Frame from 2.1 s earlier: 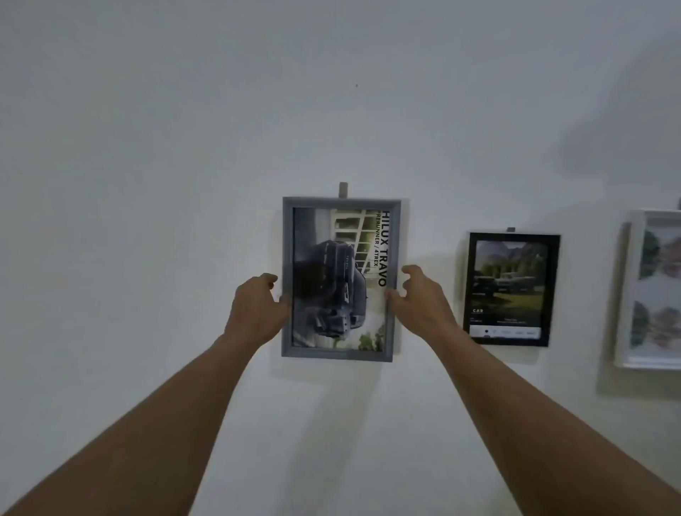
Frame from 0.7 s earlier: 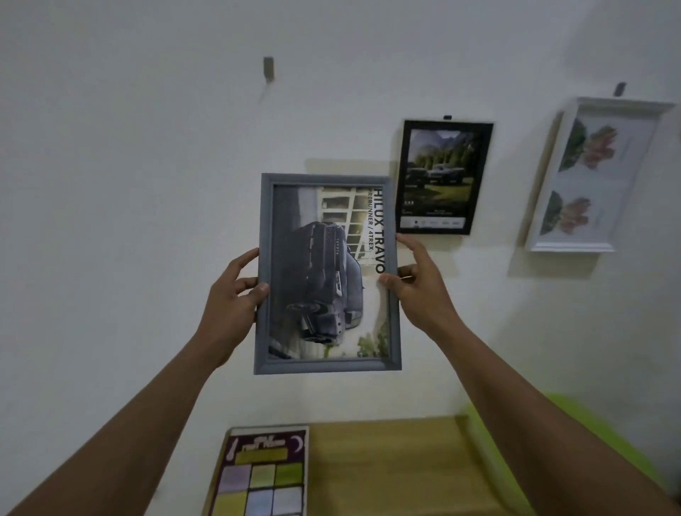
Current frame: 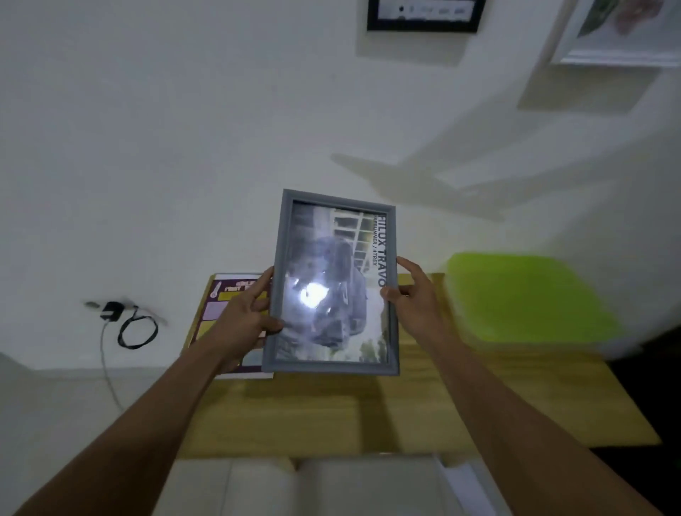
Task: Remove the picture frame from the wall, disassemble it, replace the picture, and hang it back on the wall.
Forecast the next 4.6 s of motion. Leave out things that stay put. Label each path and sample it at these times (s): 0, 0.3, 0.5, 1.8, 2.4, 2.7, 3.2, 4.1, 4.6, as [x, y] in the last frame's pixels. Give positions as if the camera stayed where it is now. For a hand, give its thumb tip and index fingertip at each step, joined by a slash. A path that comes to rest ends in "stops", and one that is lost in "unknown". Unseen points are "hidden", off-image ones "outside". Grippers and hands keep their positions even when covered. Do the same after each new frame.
gray picture frame: [333, 284] [328, 297] [341, 311] [361, 348] [364, 352] [364, 349] [364, 348] [362, 343] [363, 339]
Hilux Travo car poster: [333, 284] [331, 299] [344, 317] hidden hidden hidden hidden hidden hidden
left hand: [283, 328]/[284, 270] [302, 324]/[303, 274] [326, 332]/[328, 287] [337, 346]/[324, 314] [340, 344]/[328, 322] [344, 402]/[324, 345] [346, 406]/[318, 346] [342, 378]/[327, 344] [324, 353]/[314, 321]
right hand: [385, 289]/[393, 261] [358, 282]/[367, 267] [343, 264]/[367, 240] [396, 331]/[401, 299] [402, 340]/[402, 322] [382, 329]/[391, 302] [378, 327]/[393, 305] [394, 321]/[398, 293] [394, 311]/[404, 298]

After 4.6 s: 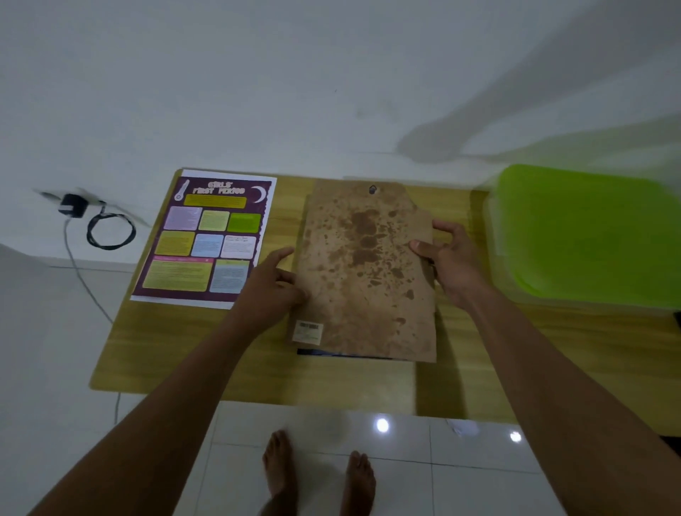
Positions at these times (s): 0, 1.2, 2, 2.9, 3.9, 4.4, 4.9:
Hilux Travo car poster: hidden [392, 265] [392, 265] [365, 278] [360, 275] stops
stained brown backing board: [365, 270] [555, 247] [576, 247] stops
left hand: [306, 293]/[298, 248] [522, 248]/[503, 208] [534, 241]/[509, 206] [323, 331]/[318, 291] [306, 360]/[308, 270] [311, 353]/[307, 271] [322, 336]/[307, 268]
right hand: [411, 243]/[428, 226] [612, 236]/[627, 215] [633, 240]/[638, 224] [382, 307]/[396, 276] [391, 299]/[408, 267] [381, 296]/[406, 267] [395, 275]/[412, 254]

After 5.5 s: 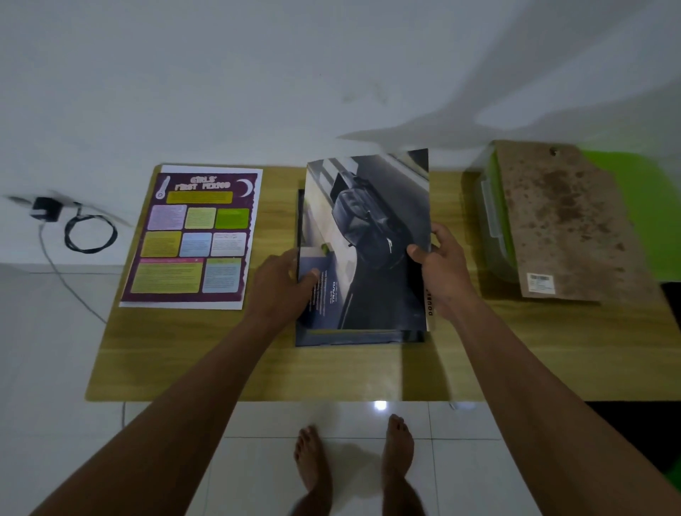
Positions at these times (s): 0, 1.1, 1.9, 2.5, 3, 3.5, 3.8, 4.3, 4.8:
Hilux Travo car poster: [366, 243] [439, 266] [470, 410] [494, 370] [496, 366] [513, 358] stops
left hand: [316, 268]/[306, 253] [407, 290]/[379, 230] [444, 440]/[425, 364] [473, 390]/[462, 349] [481, 385]/[468, 345] [402, 360]/[379, 342] [259, 314]/[246, 303] [159, 270]/[146, 247] [158, 274]/[145, 241]
right hand: [408, 250]/[411, 229] [565, 255]/[569, 188] [542, 397]/[547, 350] [555, 367]/[558, 343] [550, 368]/[560, 333] [477, 337]/[472, 309] [335, 291]/[335, 268] [224, 258]/[238, 249] [224, 253]/[239, 233]

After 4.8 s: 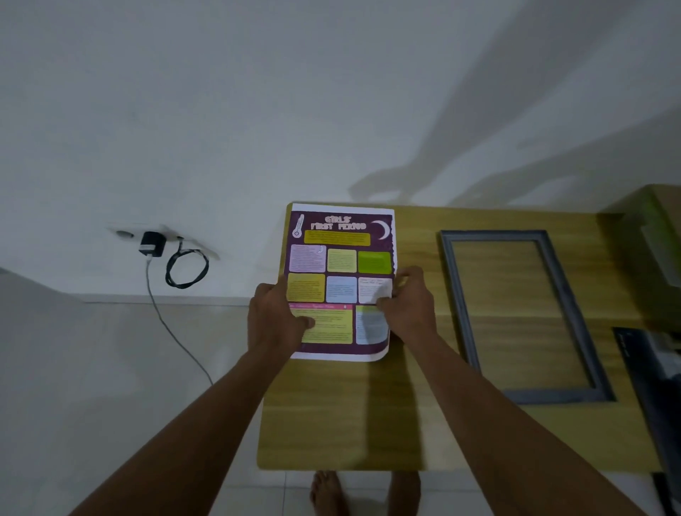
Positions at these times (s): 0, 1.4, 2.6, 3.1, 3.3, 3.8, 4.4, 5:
purple Girls' First Period poster: [339, 281] [428, 249] [548, 328] [534, 331] [536, 329] [523, 316] [519, 298] [521, 305]
left hand: [315, 320]/[301, 285] [421, 256]/[417, 254] [521, 316]/[507, 295] [514, 349]/[498, 310] [531, 341]/[515, 288] [510, 328]/[495, 281] [514, 326]/[490, 280] [510, 347]/[489, 294]
right hand: [379, 298]/[395, 277] [447, 198]/[450, 169] [602, 288]/[596, 262] [555, 317]/[554, 283] [545, 325]/[543, 290] [539, 318]/[545, 282] [538, 320]/[541, 280] [539, 326]/[545, 283]

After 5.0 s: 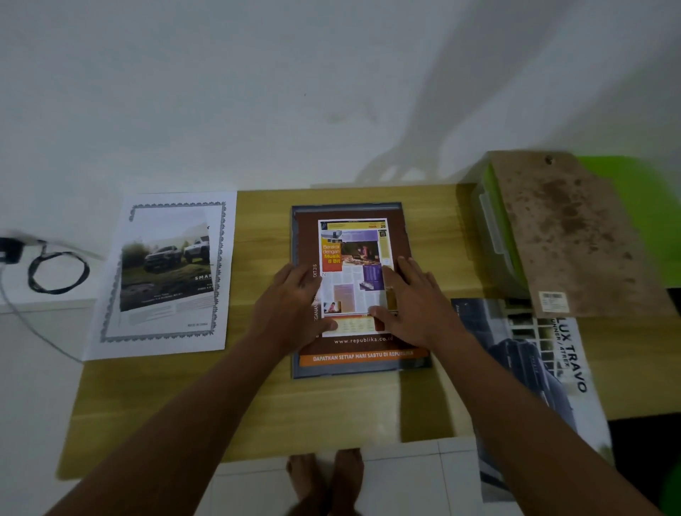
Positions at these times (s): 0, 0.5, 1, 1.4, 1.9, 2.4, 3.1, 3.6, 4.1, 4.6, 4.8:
stained brown backing board: [569, 234] [569, 234] [541, 236] [528, 239] [484, 242] [359, 276] [353, 282] [348, 286] [347, 288] [349, 291] [347, 295]
left hand: [334, 329]/[321, 277] [353, 309]/[332, 272] [551, 247]/[524, 219] [550, 256]/[523, 214] [487, 273]/[463, 220] [319, 314]/[303, 256] [308, 309]/[304, 269] [319, 317]/[296, 273] [335, 327]/[310, 266] [350, 293]/[334, 232] [348, 282]/[328, 214]
right hand: [370, 305]/[383, 260] [395, 288]/[408, 247] [619, 252]/[634, 222] [617, 266]/[638, 237] [586, 253]/[601, 230] [421, 293]/[433, 239] [400, 297]/[416, 255] [393, 303]/[404, 265] [371, 327]/[383, 264] [370, 295]/[375, 229] [366, 284]/[369, 222]

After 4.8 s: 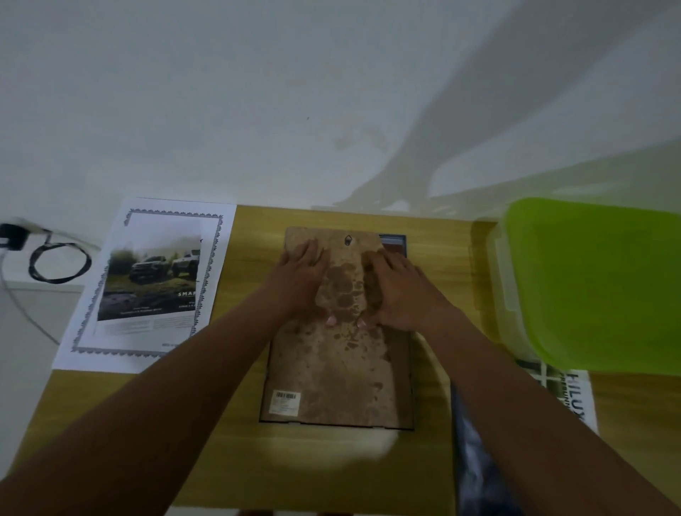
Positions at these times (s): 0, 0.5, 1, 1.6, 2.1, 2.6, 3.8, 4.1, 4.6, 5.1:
gray picture frame: [340, 325] [340, 325] [340, 325] [340, 325] [340, 325] [340, 325] [353, 313] [403, 308] [424, 350] hidden
stained brown backing board: [340, 325] [342, 324] [344, 327] [343, 327] [346, 334] [349, 337] [353, 320] [449, 285] hidden hidden
left hand: [337, 318]/[326, 241] [339, 316]/[321, 234] [338, 327]/[325, 238] [339, 325]/[334, 244] [336, 365]/[326, 289] [336, 413]/[307, 326] [307, 388]/[285, 291] [327, 435]/[358, 321] [333, 416]/[300, 289] unknown
right hand: [356, 324]/[369, 255] [355, 306]/[364, 233] [358, 306]/[369, 240] [358, 307]/[363, 253] [372, 360]/[393, 304] [368, 407]/[394, 327] [390, 377]/[412, 325] [373, 280]/[400, 261] [560, 371]/outside unknown

